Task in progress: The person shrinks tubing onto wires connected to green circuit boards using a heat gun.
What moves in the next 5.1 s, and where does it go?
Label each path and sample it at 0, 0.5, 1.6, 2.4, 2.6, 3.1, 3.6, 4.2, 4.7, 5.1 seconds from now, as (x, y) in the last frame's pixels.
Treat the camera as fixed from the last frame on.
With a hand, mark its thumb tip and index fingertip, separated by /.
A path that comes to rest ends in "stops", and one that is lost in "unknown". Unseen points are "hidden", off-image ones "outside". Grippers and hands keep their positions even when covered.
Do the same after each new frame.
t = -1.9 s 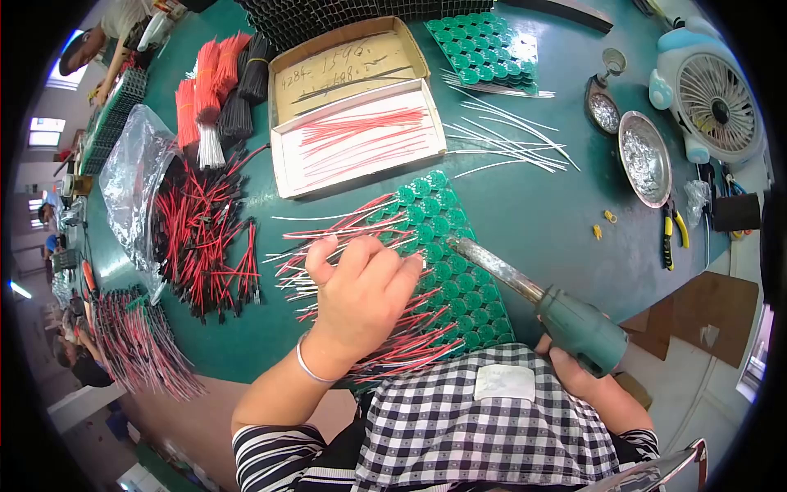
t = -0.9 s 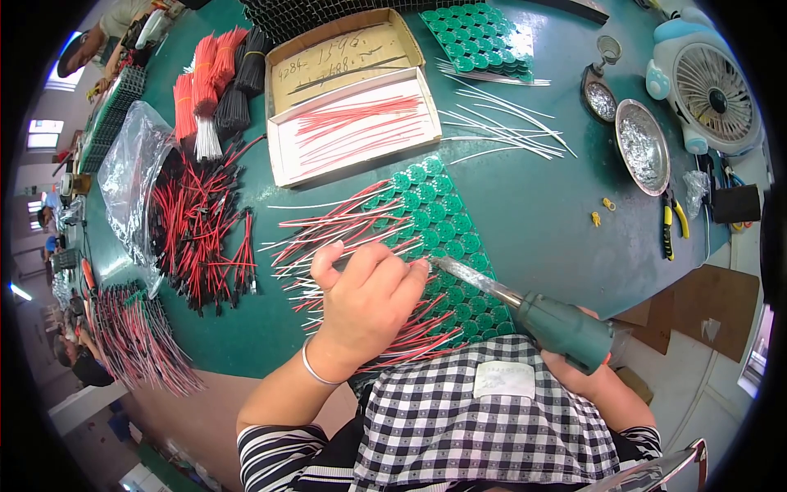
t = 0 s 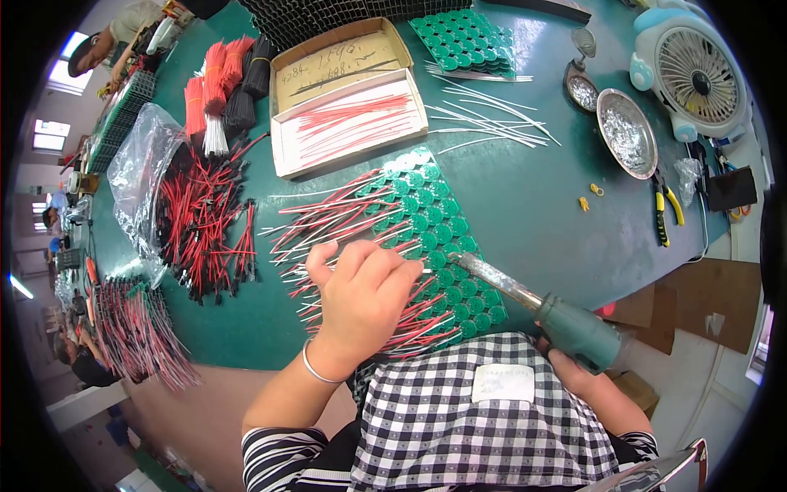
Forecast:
green soldering gun: (559, 319) (542, 320) (556, 333) (543, 333) (568, 329) (567, 341) (549, 344) (585, 331) (594, 345) (582, 367)
left hand: (406, 271)/(413, 268) (414, 278)/(418, 273) (417, 293)/(427, 290) unknown
right hand: (546, 352)/(540, 322) (534, 353)/(525, 329) (546, 353)/(539, 336) (541, 357)/(530, 339) (549, 357)/(541, 342) (553, 369)/(550, 355) (546, 368)/(539, 351) (560, 367)/(555, 337) (570, 376)/(566, 354) (565, 386)/(560, 374)

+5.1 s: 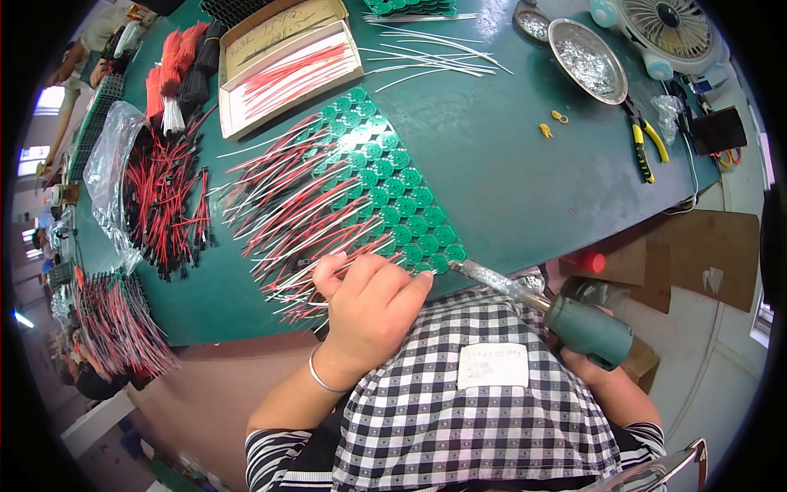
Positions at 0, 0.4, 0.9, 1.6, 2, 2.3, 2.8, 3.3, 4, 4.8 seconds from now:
green soldering gun: (569, 320) (558, 320) (548, 324) (554, 317) (609, 280) (717, 230) (612, 289) (561, 318) (565, 318) (620, 280)
right hand: (552, 342)/(545, 328) (548, 342)/(539, 330) (542, 352)/(532, 332) (546, 342)/(539, 327) (583, 311)/(580, 286) (685, 246)/(681, 205) (590, 312)/(575, 285) (546, 348)/(543, 326) (549, 336)/(544, 322) (593, 318)/(591, 283)

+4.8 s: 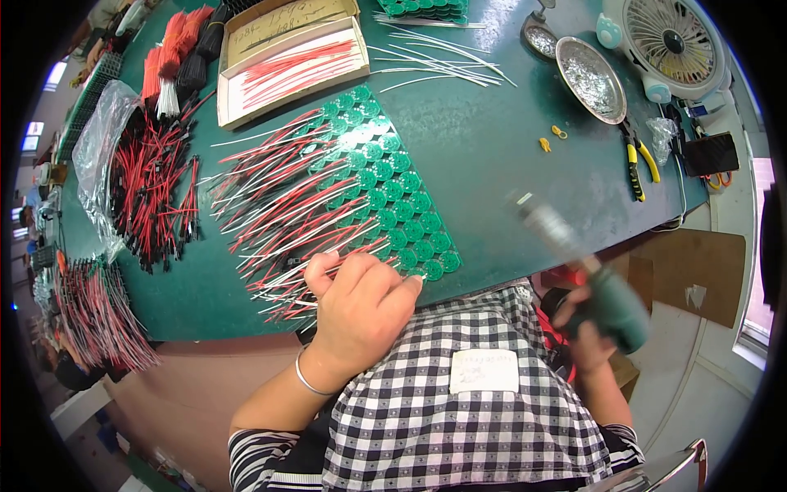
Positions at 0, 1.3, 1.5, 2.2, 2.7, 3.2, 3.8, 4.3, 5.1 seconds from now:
green soldering gun: (607, 292) (547, 316) (542, 316) (563, 317) (592, 270) (616, 213) (606, 186) (608, 158) (523, 191)
red and black connector wire: hidden hidden hidden hidden hidden hidden (140, 168) (174, 152) hidden
left hand: (406, 288)/(413, 285) (392, 272)/(403, 264) (395, 271)/(406, 264) (396, 269)/(408, 264) (406, 274)/(414, 262) (193, 196)/(188, 193) (127, 157)/(135, 154) (168, 146)/(186, 127) (303, 194)/(314, 170)
right hand: (580, 327)/(578, 294) (524, 339)/(527, 306) (527, 338)/(523, 319) (533, 335)/(529, 320) (567, 313)/(558, 260) (594, 261)/(593, 206) (590, 238)/(583, 188) (610, 219)/(585, 164) (522, 252)/(496, 208)

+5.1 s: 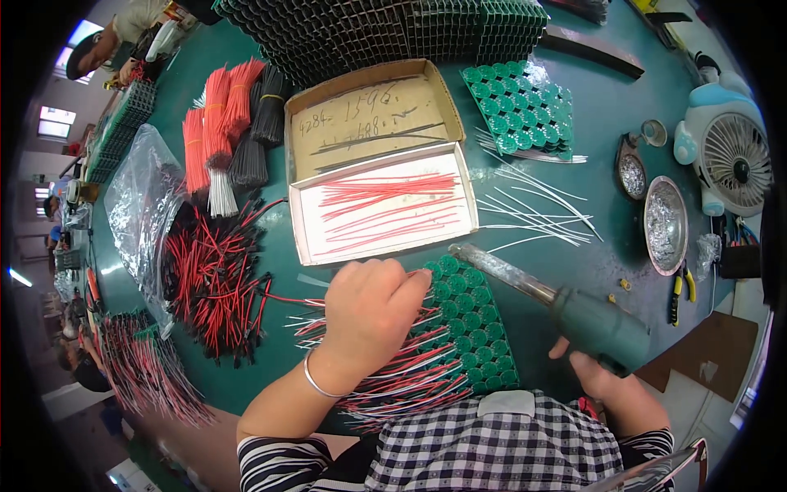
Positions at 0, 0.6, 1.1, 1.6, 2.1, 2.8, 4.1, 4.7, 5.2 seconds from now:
green soldering gun: (575, 312) (563, 314) (581, 317) (570, 320) (565, 323) (599, 324) (568, 351) (585, 353) (575, 348)
right hand: (562, 355)/(554, 323) (556, 364)/(553, 334) (563, 360)/(559, 333) (561, 364)/(554, 335) (557, 371)/(554, 340) (583, 373)/(582, 321) (553, 386)/(553, 354) (557, 393)/(558, 356) (560, 381)/(561, 349)

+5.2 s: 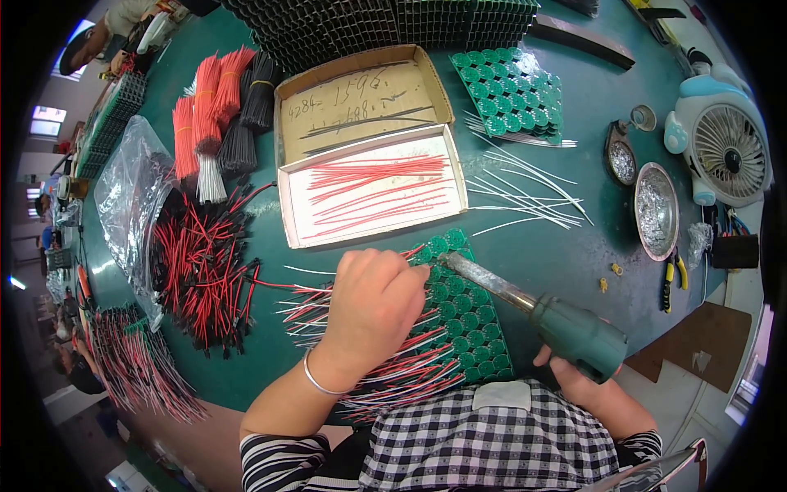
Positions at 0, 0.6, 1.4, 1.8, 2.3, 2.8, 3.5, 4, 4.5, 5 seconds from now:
green soldering gun: (558, 321) (548, 320) (612, 287) (613, 287) (594, 282) (563, 336) (552, 336) (548, 331) (560, 333) (552, 330)
red and black connector wire: (283, 287) (283, 287) (290, 277) (293, 273) (314, 260) hidden hidden hidden hidden hidden
left hand: (412, 284)/(423, 275) (415, 282)/(423, 275) (311, 258)/(311, 247) (293, 265)/(296, 255) (306, 266)/(312, 255) (407, 285)/(423, 273) (415, 290)/(428, 283) (416, 289)/(429, 280) (416, 284)/(427, 279) (417, 281)/(426, 278)
right hand: (546, 357)/(544, 324) (549, 355)/(537, 327) (592, 333)/(598, 280) (591, 332)/(597, 280) (584, 330)/(587, 282) (546, 363)/(540, 350) (541, 367)/(535, 356) (540, 358)/(532, 347) (542, 364)/(538, 342) (538, 360)/(534, 332)

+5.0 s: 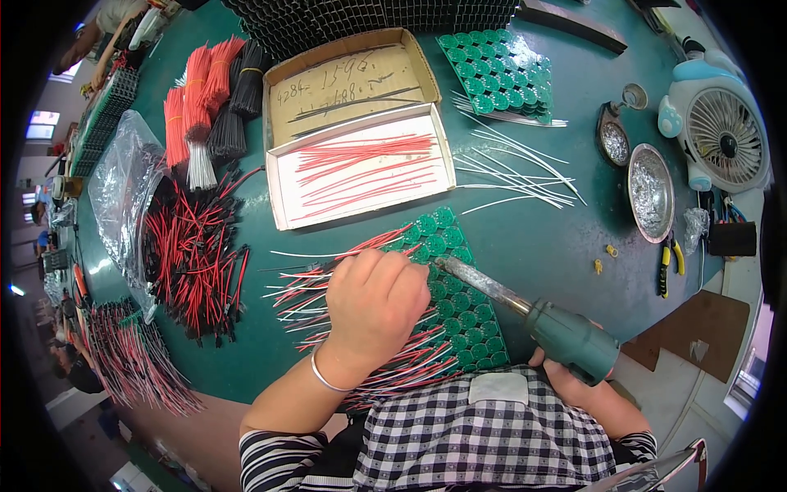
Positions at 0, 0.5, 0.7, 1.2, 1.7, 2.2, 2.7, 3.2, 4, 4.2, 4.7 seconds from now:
green soldering gun: (552, 325) (549, 321) (581, 314) (607, 293) (601, 284) (597, 282) (595, 283) (582, 306) (559, 324) (557, 322) (545, 318)
red and black connector wire: hidden hidden hidden hidden hidden (259, 234) (162, 255) (321, 245) (319, 248) (331, 241) (333, 236)
left hand: (410, 279)/(419, 274) (411, 275)/(419, 271) (412, 273)/(414, 270) (350, 241)/(338, 239) (258, 236)/(249, 238) (262, 242)/(248, 243) (154, 239)/(161, 248) (405, 273)/(418, 265) (410, 288)/(420, 274) (410, 286)/(422, 270) (411, 284)/(425, 265)
right hand: (539, 357)/(534, 329) (540, 359)/(532, 336) (552, 358)/(549, 323) (585, 338)/(595, 287) (581, 332)/(588, 282) (580, 331)/(584, 284) (576, 331)/(580, 283) (567, 346)/(564, 306) (546, 360)/(538, 345) (545, 358)/(538, 343) (536, 357)/(530, 337)

